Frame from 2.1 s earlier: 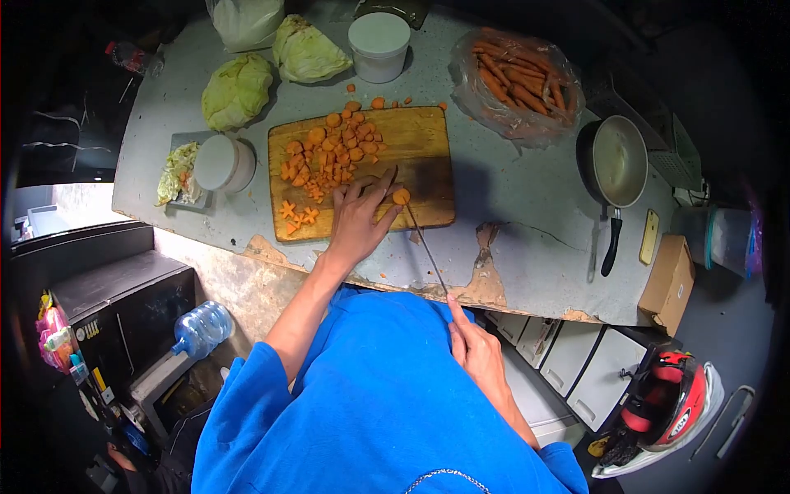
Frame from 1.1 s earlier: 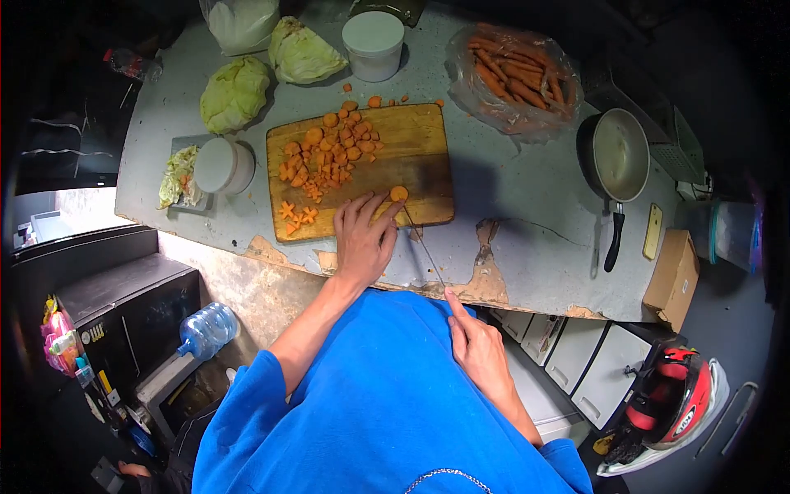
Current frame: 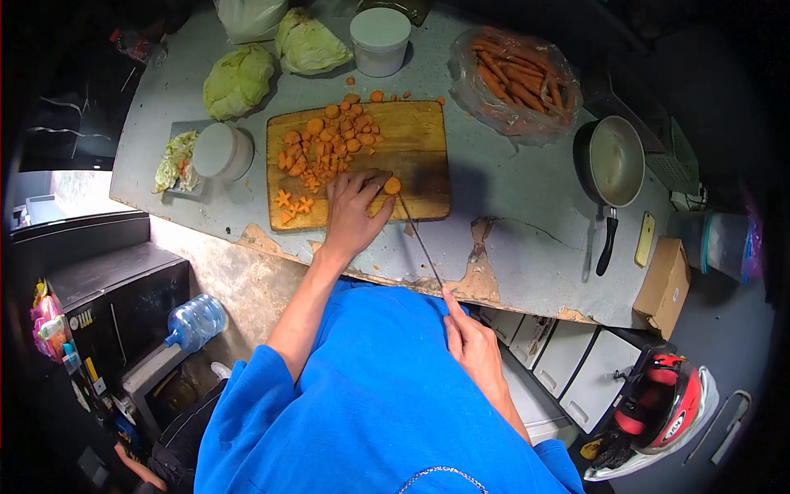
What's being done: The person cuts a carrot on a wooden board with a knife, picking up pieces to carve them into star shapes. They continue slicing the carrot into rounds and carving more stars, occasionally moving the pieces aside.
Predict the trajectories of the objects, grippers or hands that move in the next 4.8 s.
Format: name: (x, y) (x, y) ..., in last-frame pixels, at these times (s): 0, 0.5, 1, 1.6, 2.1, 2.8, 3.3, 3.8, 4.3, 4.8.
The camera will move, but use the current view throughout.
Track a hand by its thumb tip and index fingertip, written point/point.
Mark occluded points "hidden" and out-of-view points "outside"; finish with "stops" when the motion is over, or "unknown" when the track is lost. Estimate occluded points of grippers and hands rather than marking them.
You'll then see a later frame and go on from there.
long kitchen knife: (426, 252) (426, 252) (424, 251) (424, 250) (435, 253) (432, 249) (436, 251) (513, 183) (442, 129) (420, 125)
carrot slice: (393, 185) (393, 186) (392, 186) (392, 186) (393, 187) (396, 192) (395, 196) (401, 187) (401, 206) (381, 192)
left hand: (391, 200)/(386, 179) (391, 199)/(387, 178) (392, 198)/(387, 179) (391, 198)/(387, 179) (384, 197)/(391, 180) (381, 198)/(399, 185) (385, 201)/(399, 186) (398, 206)/(397, 175) (397, 206)/(399, 187) (374, 192)/(376, 184)
right hand: (445, 322)/(447, 287) (444, 318)/(444, 283) (444, 317)/(444, 282) (444, 315)/(443, 280) (462, 324)/(460, 291) (460, 311)/(455, 279) (466, 311)/(461, 280) (470, 260)/(471, 248) (409, 214)/(408, 213) (411, 181)/(418, 183)

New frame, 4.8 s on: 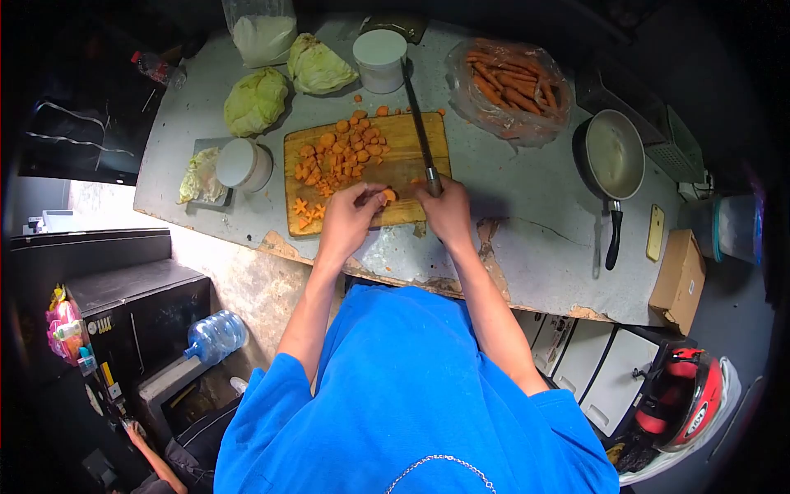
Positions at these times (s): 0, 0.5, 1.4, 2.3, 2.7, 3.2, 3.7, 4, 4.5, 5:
long kitchen knife: (421, 133) (437, 226) (442, 250) (429, 252) (430, 255) (429, 258) (423, 259) (421, 255) (425, 252) (427, 251)
left hand: (382, 195)/(383, 189) (389, 209)/(381, 192) (391, 211)/(386, 181) (392, 217)/(386, 185) (399, 233)/(401, 209) (396, 232)/(400, 209) (389, 238)/(400, 209) (391, 232)/(398, 204) (391, 206)/(385, 196) (388, 209)/(383, 200)
right hand: (415, 185)/(423, 186) (458, 269)/(454, 238) (479, 301)/(469, 269) (458, 308)/(452, 277) (456, 310)/(450, 280) (452, 314)/(447, 281) (442, 315)/(439, 283) (445, 312)/(442, 282) (450, 312)/(445, 282) (456, 307)/(449, 276)

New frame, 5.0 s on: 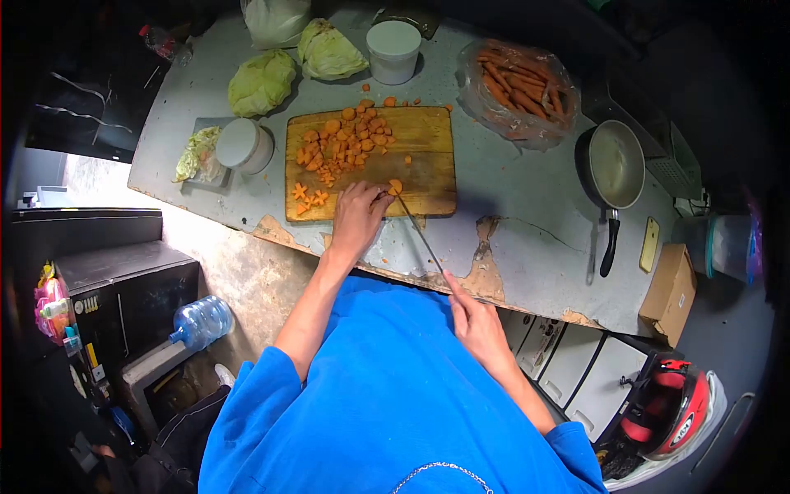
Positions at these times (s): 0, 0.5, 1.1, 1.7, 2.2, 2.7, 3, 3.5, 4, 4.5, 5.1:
long kitchen knife: (427, 245) (445, 243) (419, 247) (418, 246) (457, 200) (424, 229) (410, 248) (415, 249) (403, 244) stops
carrot slice: (394, 186) (390, 187) (388, 186) (387, 183) (388, 183) (376, 188) (377, 188) (375, 183) stops
left hand: (390, 200)/(385, 191) (393, 204)/(396, 184) (386, 196)/(387, 178) (385, 194)/(386, 175) (380, 196)/(386, 175) (369, 190)/(378, 169) (364, 186)/(367, 165) (369, 191)/(370, 169) stops
right hand: (453, 303)/(448, 272) (472, 305)/(467, 273) (438, 305)/(438, 274) (436, 300)/(436, 274) (449, 245)/(463, 232) (440, 280)/(446, 260) (430, 302)/(432, 274) (437, 308)/(438, 282) (419, 302)/(424, 275) stops

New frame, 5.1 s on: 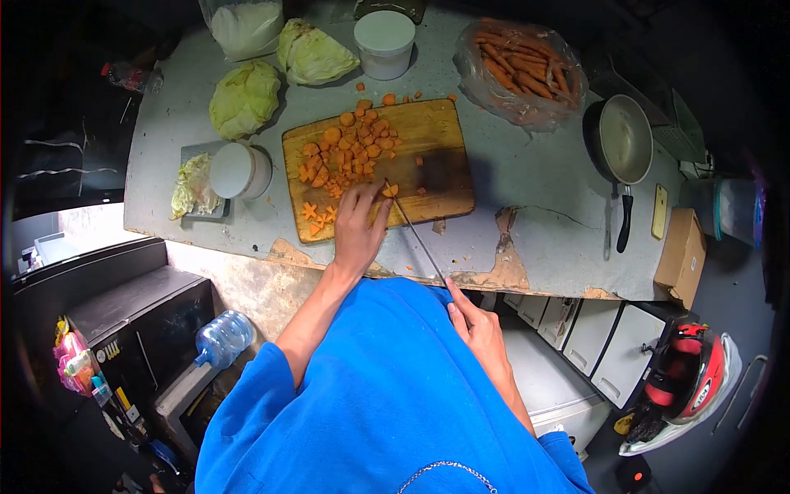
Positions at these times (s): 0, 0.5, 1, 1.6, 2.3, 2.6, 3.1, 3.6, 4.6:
long kitchen knife: (427, 252) (428, 257) (426, 253) (428, 251) (427, 251) (428, 250) (446, 254) (437, 252) (432, 253)
left hand: (387, 201)/(381, 181) (389, 225)/(400, 199) (389, 205)/(393, 190) (390, 202)/(384, 185) (389, 210)/(395, 196) (389, 206)/(392, 192) (394, 200)/(386, 176) (393, 204)/(390, 179) (394, 203)/(391, 185)
right hand: (450, 307)/(450, 277) (448, 307)/(449, 278) (449, 313)/(450, 282) (453, 309)/(453, 279) (449, 309)/(449, 281) (451, 307)/(450, 278) (471, 312)/(471, 283) (465, 311)/(462, 281) (453, 311)/(454, 281)

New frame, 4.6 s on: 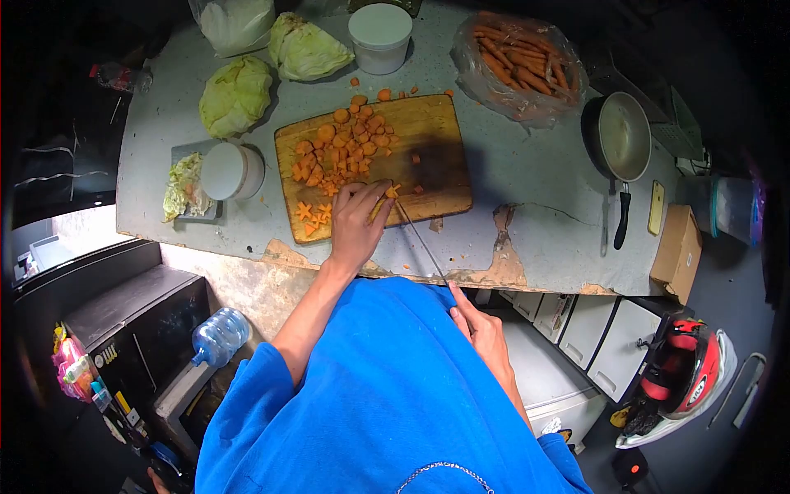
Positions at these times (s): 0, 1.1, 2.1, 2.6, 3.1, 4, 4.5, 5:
long kitchen knife: (430, 253) (427, 253) (422, 251) (429, 248) (431, 243) (429, 246) (484, 204) (443, 123)
carrot slice: (391, 191) (393, 191) (388, 189) (388, 188) (389, 188) (387, 188) (404, 200) (413, 217)
left hand: (390, 202)/(388, 184) (390, 202)/(390, 184) (386, 199)/(379, 188) (384, 199)/(379, 188) (384, 198)/(379, 188) (386, 198)/(379, 183) (405, 214)/(400, 193) (413, 233)/(417, 209)
right hand: (452, 311)/(453, 281) (450, 310)/(450, 278) (443, 312)/(443, 279) (457, 306)/(452, 274) (458, 304)/(455, 274) (455, 305)/(449, 274) (459, 275)/(458, 257) (424, 222)/(421, 218)

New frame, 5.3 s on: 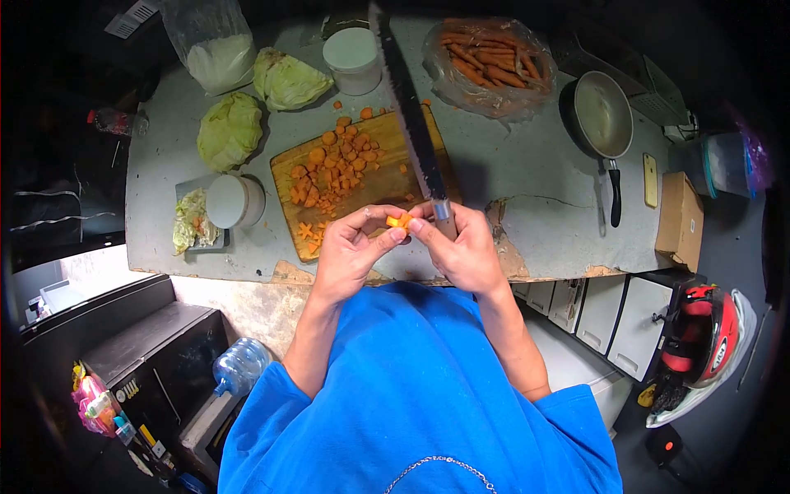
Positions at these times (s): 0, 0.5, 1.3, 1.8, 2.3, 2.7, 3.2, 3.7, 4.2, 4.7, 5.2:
long kitchen knife: (411, 127) (396, 127) (413, 254) (414, 258) (413, 259) (412, 256) (432, 253) (431, 145) (413, 141) (417, 133) (416, 142)
carrot slice: (399, 221) (373, 202) (368, 205) (370, 207) (371, 206) (370, 205) (364, 201) (399, 217) stops
left hand: (400, 233)/(402, 212) (369, 213)/(367, 196) (366, 216)/(361, 208) (366, 214)/(362, 207) (365, 213)/(363, 208) (366, 213)/(364, 207) (361, 210)/(357, 205) (394, 227)/(389, 207) (395, 229)/(393, 205) (389, 225)/(394, 207) (381, 221)/(392, 207)
right hand: (411, 218)/(409, 218) (395, 191)/(406, 197) (447, 302)/(440, 272) (446, 306)/(440, 277) (445, 308)/(439, 280) (446, 305)/(438, 278) (459, 298)/(454, 276) (405, 224)/(403, 222) (404, 226)/(402, 223) (407, 221)/(404, 222) (410, 217)/(405, 225)

